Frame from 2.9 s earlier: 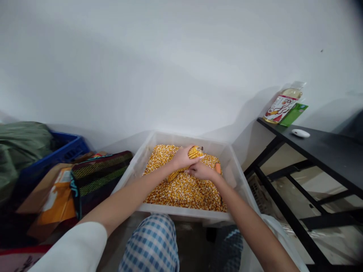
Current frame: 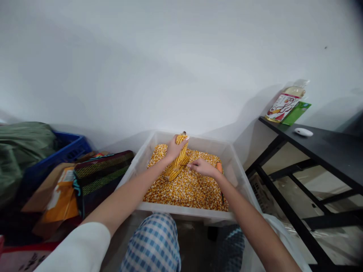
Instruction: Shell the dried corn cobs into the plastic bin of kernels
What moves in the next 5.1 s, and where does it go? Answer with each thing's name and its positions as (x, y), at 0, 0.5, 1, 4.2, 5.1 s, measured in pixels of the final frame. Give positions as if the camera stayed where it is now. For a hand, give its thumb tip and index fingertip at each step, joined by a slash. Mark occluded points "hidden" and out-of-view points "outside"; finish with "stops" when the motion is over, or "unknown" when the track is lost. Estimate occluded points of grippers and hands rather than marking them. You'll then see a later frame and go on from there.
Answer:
small green-handled shelling tool: (191, 164) (187, 166) (184, 166) (183, 167) (188, 165)
left hand: (187, 140)/(184, 139) (174, 134)/(172, 137) unknown

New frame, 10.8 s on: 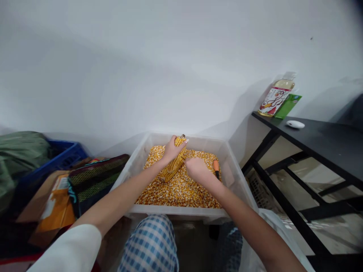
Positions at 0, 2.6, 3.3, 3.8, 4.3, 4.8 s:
small green-handled shelling tool: hidden (181, 157) (189, 158) stops
right hand: (188, 166)/(188, 167) (182, 158)/(184, 164) (186, 161)/(190, 167) (188, 161)/(190, 166) stops

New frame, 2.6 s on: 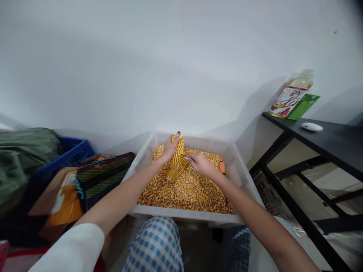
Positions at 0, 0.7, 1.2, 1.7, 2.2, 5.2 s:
small green-handled shelling tool: (187, 157) (195, 159) (197, 159) (197, 161) (197, 160) (194, 157)
right hand: (188, 159)/(190, 164) (192, 162)/(196, 168) (194, 162)/(196, 167) (196, 163)/(197, 168) (195, 162)/(196, 167) (192, 158)/(193, 165)

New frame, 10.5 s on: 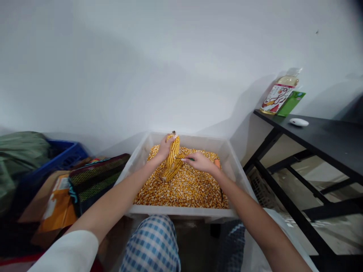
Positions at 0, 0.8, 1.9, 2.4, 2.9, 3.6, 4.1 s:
dried yellow corn cob: hidden (183, 155) (176, 152) stops
small green-handled shelling tool: (188, 159) (191, 161) (188, 151) (189, 151) (189, 150) (186, 155) (181, 162)
right hand: (184, 161)/(186, 166) (187, 165)/(190, 169) (184, 152)/(184, 156) (185, 152)/(184, 156) (186, 151)/(185, 155) (183, 157)/(181, 158) (180, 166)/(179, 166)

